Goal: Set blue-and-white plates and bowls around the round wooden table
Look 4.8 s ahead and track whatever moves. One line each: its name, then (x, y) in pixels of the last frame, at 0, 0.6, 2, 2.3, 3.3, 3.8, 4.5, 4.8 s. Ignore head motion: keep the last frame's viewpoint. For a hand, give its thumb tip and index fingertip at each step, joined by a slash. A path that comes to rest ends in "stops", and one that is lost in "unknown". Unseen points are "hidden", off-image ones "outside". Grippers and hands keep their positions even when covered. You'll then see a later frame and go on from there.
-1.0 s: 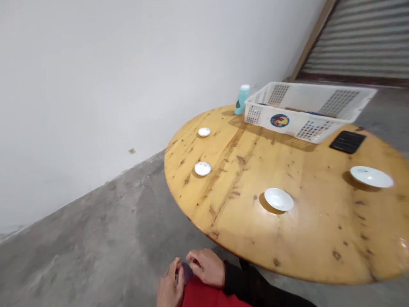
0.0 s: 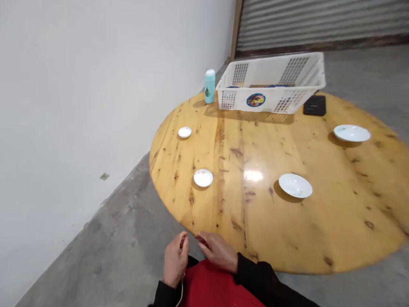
small white dish: (185, 132) (185, 132) (206, 173) (208, 176) (198, 205) (220, 244) outside (356, 276)
left hand: (186, 239)/(190, 237) (171, 158)/(172, 162) (196, 163)/(195, 166) (197, 166)/(198, 168) (192, 192)/(195, 194) (215, 234)/(222, 233) outside (348, 260)/(346, 261)
right hand: (199, 245)/(194, 241) (193, 211)/(193, 211) (207, 177)/(208, 180) (210, 178)/(213, 178) (200, 208)/(201, 208) (230, 256)/(231, 254) outside (391, 291)/(382, 290)

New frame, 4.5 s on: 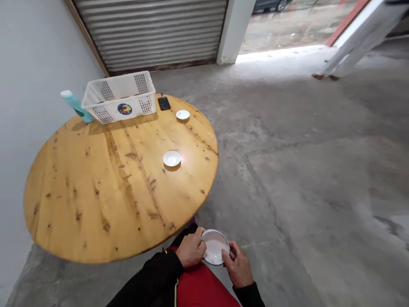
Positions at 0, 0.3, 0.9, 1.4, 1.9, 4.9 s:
small white dish: (214, 246) (209, 189) (176, 160) (171, 154) (169, 155) (231, 116)
left hand: (202, 243)/(207, 238) (202, 194)/(205, 195) (172, 169)/(171, 166) (167, 164)/(161, 165) (165, 163)/(161, 165) unknown
right hand: (222, 248)/(221, 247) (218, 195)/(219, 197) (186, 162)/(185, 163) (178, 159)/(174, 157) (177, 158)/(174, 159) (230, 117)/(222, 121)

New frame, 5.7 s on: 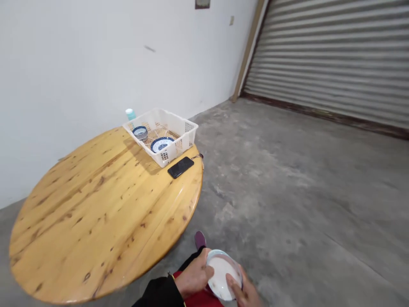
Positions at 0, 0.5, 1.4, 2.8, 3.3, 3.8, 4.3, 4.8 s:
small white dish: (222, 275) (221, 184) (160, 128) (160, 132) stops
left hand: (216, 272)/(219, 261) (212, 180)/(212, 179) (159, 127)/(158, 128) unknown
right hand: (228, 271)/(226, 263) (220, 180)/(221, 181) (161, 127)/(160, 127) (159, 117)/(157, 118) (188, 119)/(188, 122) unknown

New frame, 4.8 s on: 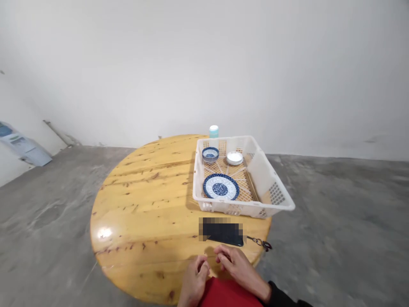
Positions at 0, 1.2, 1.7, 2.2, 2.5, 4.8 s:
blue-and-white patterned plate: (220, 188) (220, 188) (220, 188) (220, 188) (220, 188) (225, 177)
right hand: (219, 255)/(214, 258) (223, 261)/(217, 262) (224, 267)/(219, 267) (222, 266)/(217, 266) (221, 271)/(215, 270) (233, 173)/(234, 176)

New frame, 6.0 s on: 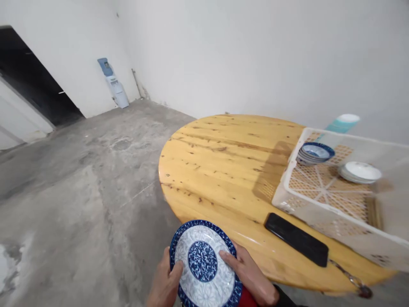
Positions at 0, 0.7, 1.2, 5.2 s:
blue-and-white patterned plate: (203, 261) (158, 206) (147, 177) (182, 173)
left hand: (182, 260)/(182, 251) (144, 198)/(146, 198) (138, 167)/(141, 169) unknown
right hand: (218, 247)/(211, 240) (166, 194)/(165, 193) (156, 172)/(156, 171) (176, 182)/(179, 183)

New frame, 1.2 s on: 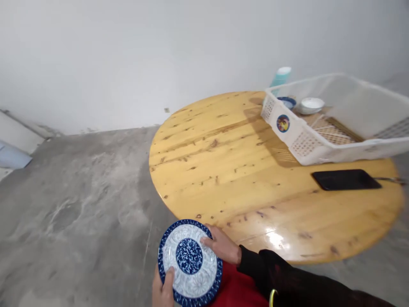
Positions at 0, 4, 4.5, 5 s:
blue-and-white patterned plate: (189, 257) (216, 203) (257, 188) (258, 190)
right hand: (202, 239)/(196, 236) (230, 224)/(232, 222) (273, 210)/(276, 206) (300, 224)/(299, 225)

